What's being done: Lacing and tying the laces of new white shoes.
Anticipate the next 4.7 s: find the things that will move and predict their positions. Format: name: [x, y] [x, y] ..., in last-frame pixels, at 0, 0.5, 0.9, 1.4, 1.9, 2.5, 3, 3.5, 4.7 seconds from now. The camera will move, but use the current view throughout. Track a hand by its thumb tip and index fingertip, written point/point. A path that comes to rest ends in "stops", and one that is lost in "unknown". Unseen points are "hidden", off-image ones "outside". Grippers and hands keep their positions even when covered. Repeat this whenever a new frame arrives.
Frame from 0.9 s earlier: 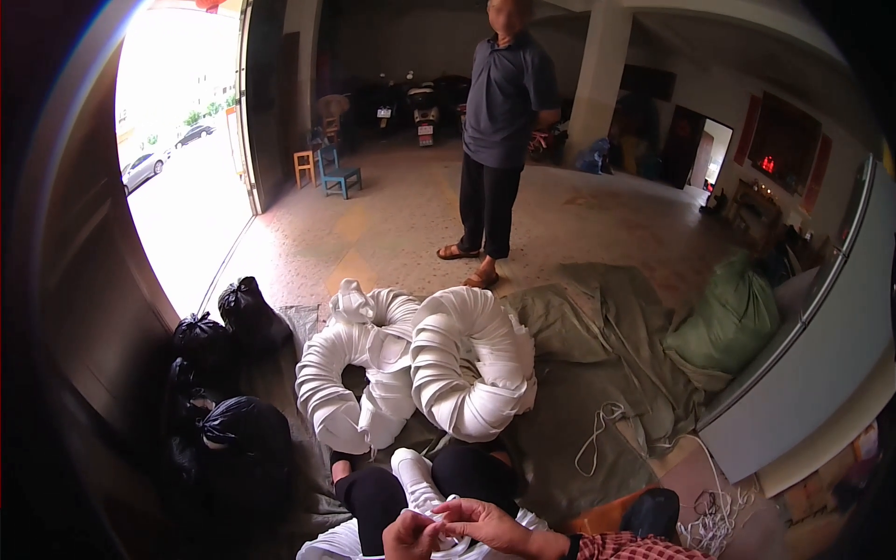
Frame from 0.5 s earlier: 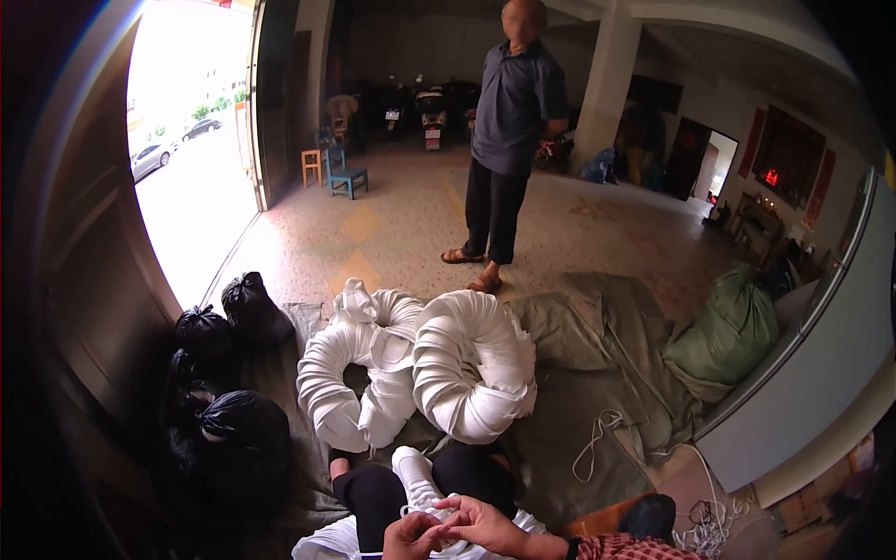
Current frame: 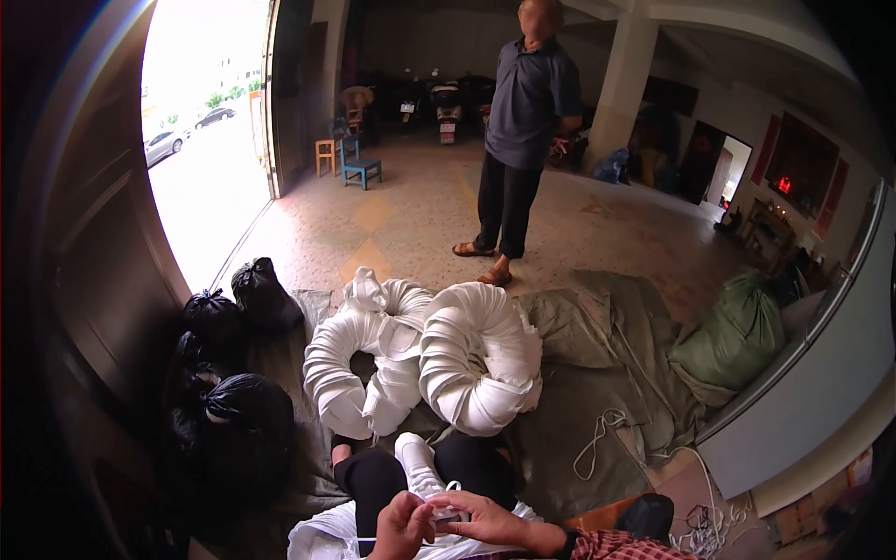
white shoelace: [440, 514] [439, 539] [477, 524] [487, 495] [456, 530] [432, 527] [477, 472] [447, 472] [460, 522]
left hand: [423, 505]/[420, 512] outside [547, 557]/[533, 547] [430, 530]/[434, 508] [472, 559]/[470, 545] [446, 553]/[430, 550] [454, 462]/[448, 456] [423, 460]/[425, 460] [458, 511]/[455, 505]
right hand: [439, 531]/[427, 499] [458, 511]/[436, 479] [463, 529]/[457, 527] [481, 501]/[475, 522] [468, 500]/[444, 488] [478, 511]/[467, 504] [456, 544]/[433, 535] [463, 518]/[463, 515] [464, 504]/[459, 496]

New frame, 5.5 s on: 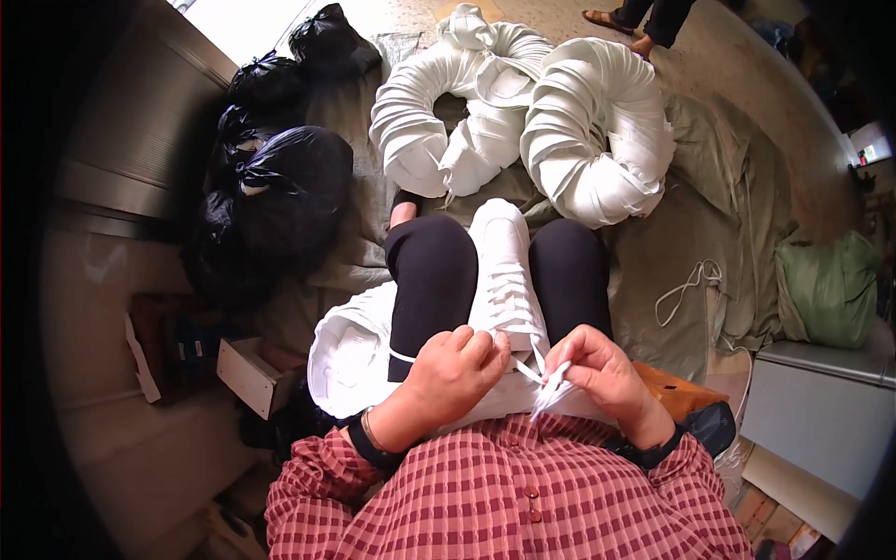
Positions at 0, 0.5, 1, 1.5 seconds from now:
white shoelace: [546, 384] [514, 349] [520, 347] [523, 343]
right hand: [563, 376]/[561, 366] [532, 351]/[533, 334] [525, 332]/[530, 327] [538, 337]/[551, 325]

